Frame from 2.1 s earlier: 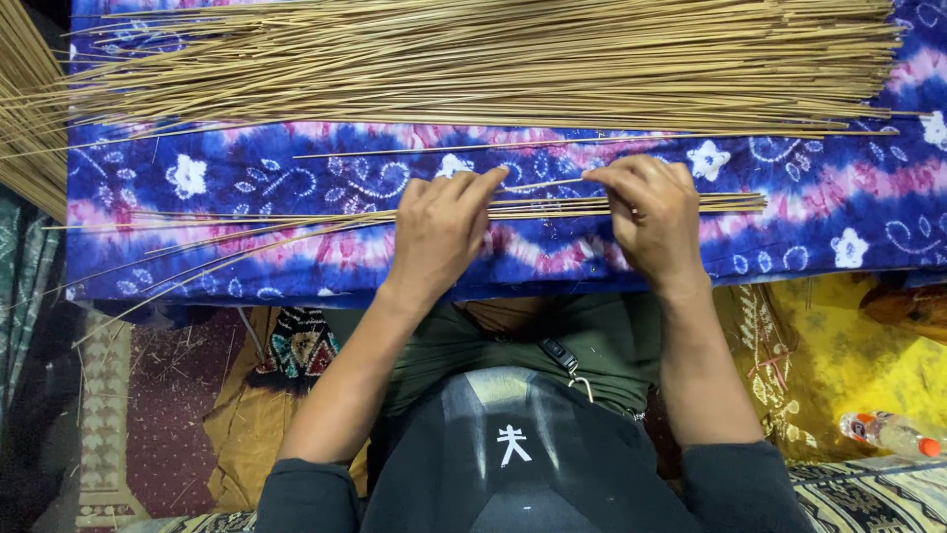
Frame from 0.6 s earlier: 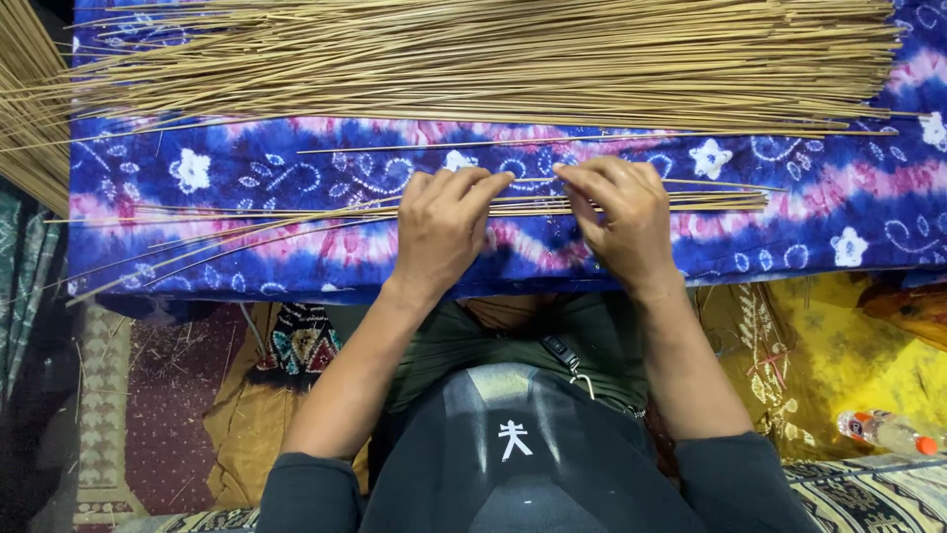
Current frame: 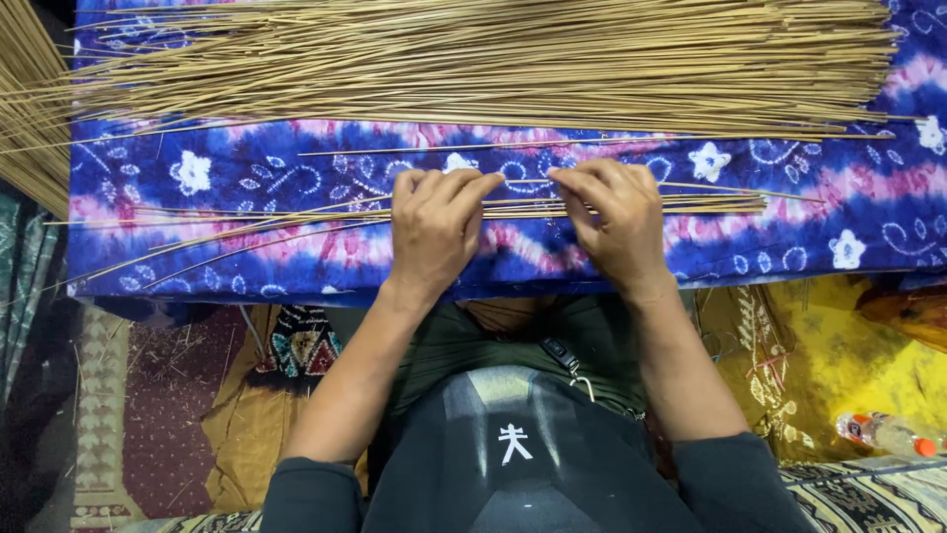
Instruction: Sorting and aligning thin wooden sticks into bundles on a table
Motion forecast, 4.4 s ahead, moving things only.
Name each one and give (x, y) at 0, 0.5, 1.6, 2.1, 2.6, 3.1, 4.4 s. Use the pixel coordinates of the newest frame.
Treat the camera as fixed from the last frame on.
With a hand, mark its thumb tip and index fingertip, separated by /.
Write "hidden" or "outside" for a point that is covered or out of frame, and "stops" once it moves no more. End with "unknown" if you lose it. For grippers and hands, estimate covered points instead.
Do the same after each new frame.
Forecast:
single thin wooden stick: (456, 188) (477, 175) (488, 175) (511, 170) (515, 165) (533, 161) (578, 159)
left hand: (479, 195)/(503, 177) (458, 188)/(484, 168) (457, 191)/(478, 174) (446, 188)/(465, 173) (442, 186)/(460, 167) (430, 191)/(451, 169) (441, 196)/(457, 177)
right hand: (562, 187)/(553, 176) (570, 174)/(559, 165) (534, 173)/(521, 166) (528, 173)/(514, 163) (529, 168)/(513, 162) (532, 165)/(514, 160) (486, 181)/(473, 177)

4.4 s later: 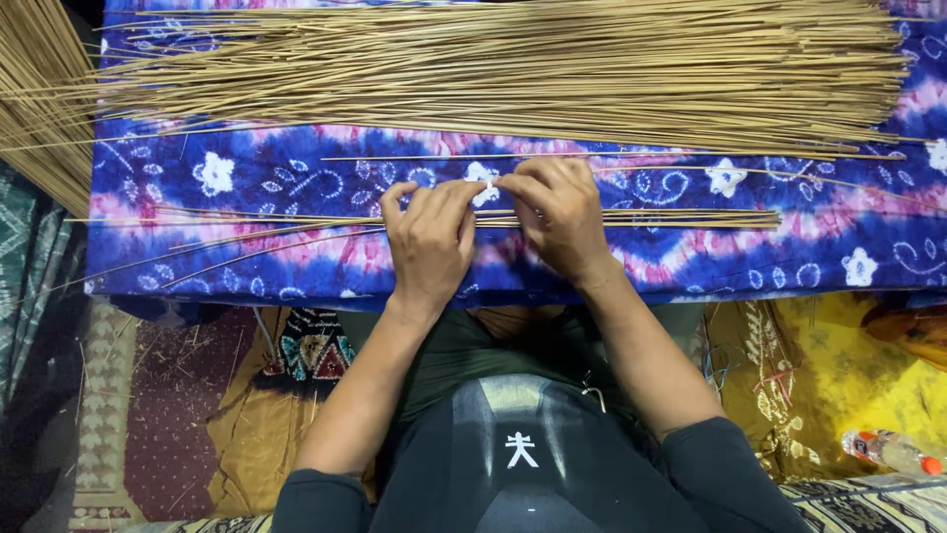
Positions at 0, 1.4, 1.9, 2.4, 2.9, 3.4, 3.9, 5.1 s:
single thin wooden stick: (607, 169) (628, 173) (640, 175) (638, 175) (634, 178) (628, 180) (620, 183) (581, 184)
left hand: (468, 202)/(486, 184) (473, 197)/(467, 200) (465, 197)/(461, 200) (457, 205)/(454, 206) (440, 200)/(439, 197) (436, 205)/(449, 184) (432, 208)/(449, 181) (416, 205)/(436, 183)
right hand: (513, 188)/(501, 184) (487, 193)/(478, 193) (472, 194)/(468, 194) (466, 202)/(465, 197) (472, 197)/(464, 193) (470, 192)/(462, 190) (473, 192)/(461, 188) (476, 185)/(466, 181)

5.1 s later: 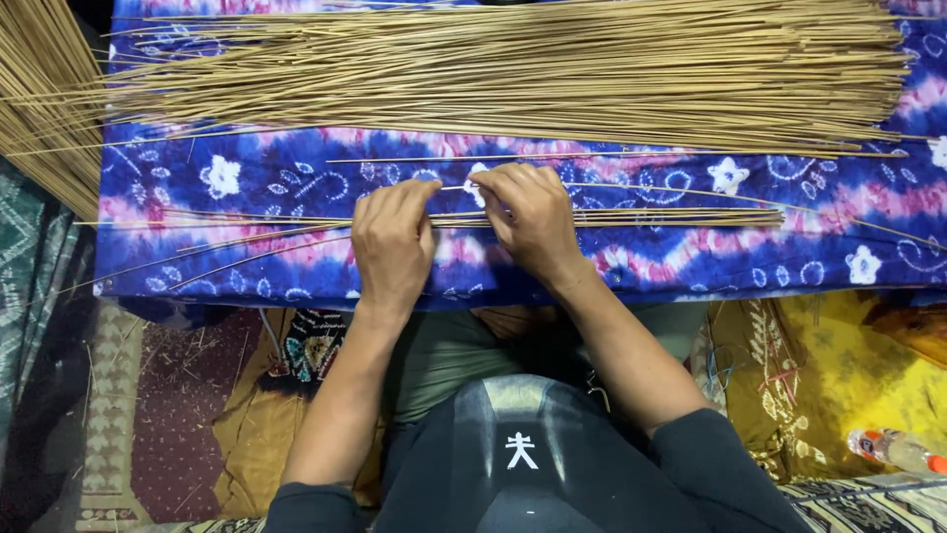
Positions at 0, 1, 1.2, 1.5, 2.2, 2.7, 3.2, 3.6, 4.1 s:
single thin wooden stick: (584, 185) (525, 183) (515, 183) (501, 184) (472, 187) (463, 190) (453, 192) (428, 195) (392, 203)
left hand: (421, 208)/(440, 186) (410, 212)/(430, 191) (426, 212)/(443, 182) (410, 211)/(429, 189) (438, 213)/(455, 182) (447, 211)/(461, 181) (461, 209)/(476, 184) (445, 209)/(461, 185) (450, 211)/(469, 185)
right hand: (480, 187)/(470, 183) (492, 190)/(479, 187) (487, 188)/(471, 187) (492, 189)/(481, 186) (498, 188)/(484, 185) (506, 188)/(492, 185) (515, 192)/(500, 187) (528, 191)/(513, 186) (540, 193)/(526, 186)

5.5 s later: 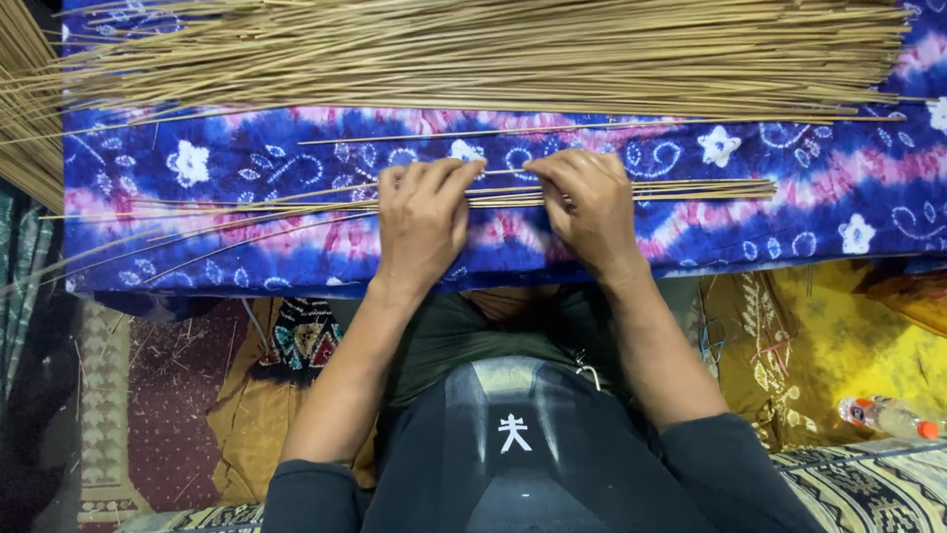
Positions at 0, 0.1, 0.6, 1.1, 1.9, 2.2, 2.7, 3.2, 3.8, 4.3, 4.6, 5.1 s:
single thin wooden stick: (289, 200) (290, 211) (284, 216) (287, 213) (305, 212) (304, 217) (390, 188) (440, 193) (478, 243) (456, 223) (460, 193) (473, 156)
left hand: (464, 193)/(485, 166) (471, 191)/(497, 171) (492, 198)/(514, 171) (514, 192)/(514, 188) (536, 204)/(537, 202) (529, 208)/(531, 207) (426, 196)/(445, 172) (364, 209)/(380, 186) (229, 215)/(244, 208) (179, 209)/(211, 189) (174, 200)/(201, 180) (175, 191)/(151, 211)
right hand: (540, 176)/(526, 169) (532, 177)/(519, 172) (533, 181)/(521, 175) (526, 190)/(520, 184) (587, 189)/(575, 188) (599, 200)/(592, 181) (683, 178)/(666, 162) (763, 166)/(737, 154) (815, 175)/(789, 170) (799, 172)/(775, 164) (806, 160)/(786, 157) (789, 169)/(796, 153)

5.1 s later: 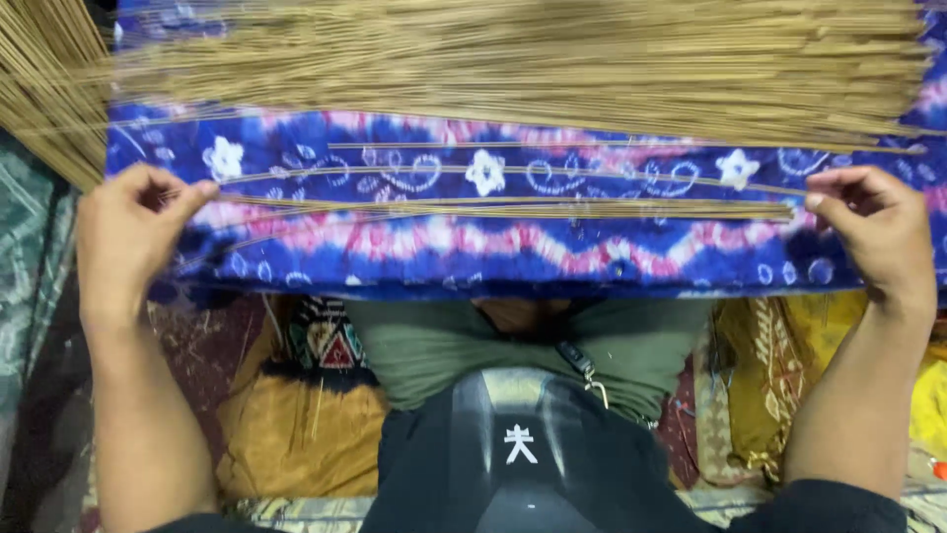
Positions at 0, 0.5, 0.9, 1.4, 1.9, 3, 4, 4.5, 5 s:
single thin wooden stick: (496, 169) (483, 190) (467, 177) (477, 117) (465, 145) (463, 171) (474, 170) (458, 136) (444, 143)
left hand: (213, 186)/(188, 204) (149, 192)/(134, 179) (49, 159)/(61, 158) (91, 144)/(105, 145) (106, 144)/(114, 150) (90, 153)/(89, 131) (87, 144)/(76, 143) (61, 149)/(48, 153) (92, 159)/(91, 159)
right hand: (806, 198)/(814, 182) (848, 183)/(855, 174) (897, 170)/(883, 172) (886, 162)/(861, 164) (869, 153)/(855, 162) (895, 161)/(881, 156) (892, 144)/(891, 145) (867, 147)/(866, 158) (835, 159)/(845, 172)

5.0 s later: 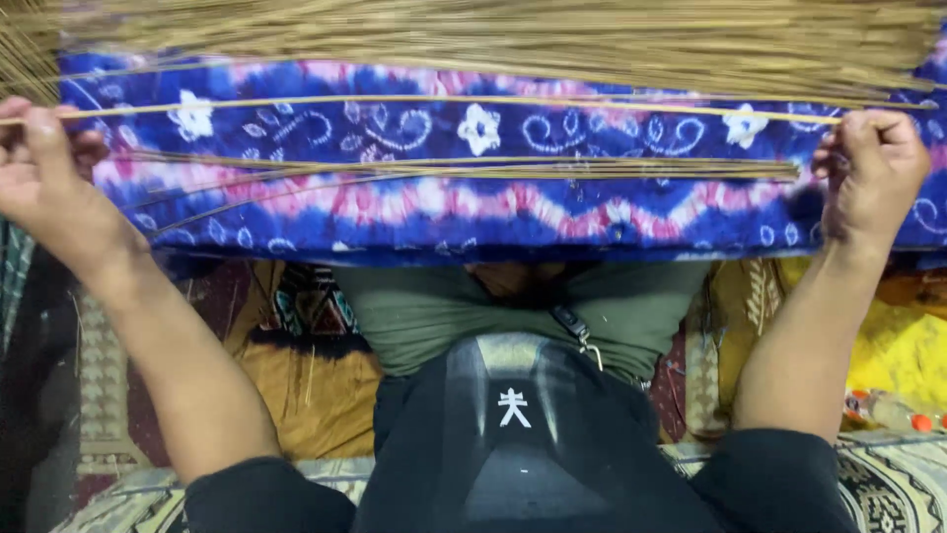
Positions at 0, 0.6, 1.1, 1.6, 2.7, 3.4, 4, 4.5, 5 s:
single thin wooden stick: (436, 98) (432, 143) (422, 148) (409, 146) hidden hidden hidden hidden hidden
small bundle of thin wooden sticks: (479, 169) (479, 169) (479, 169) (479, 169) (457, 179) (471, 181) (479, 181) stops
left hand: (40, 117)/(39, 117) (85, 143)/(95, 137) (104, 177)/(101, 163) (110, 155)/(121, 144) (359, 185)/(373, 169) (370, 180)/(370, 164) outside outside outside
right hand: (851, 114)/(859, 128) (788, 150)/(790, 138) (785, 153)/(787, 143) (763, 156)/(760, 150) (700, 190)/(691, 174) (685, 192)/(688, 171) outside outside outside

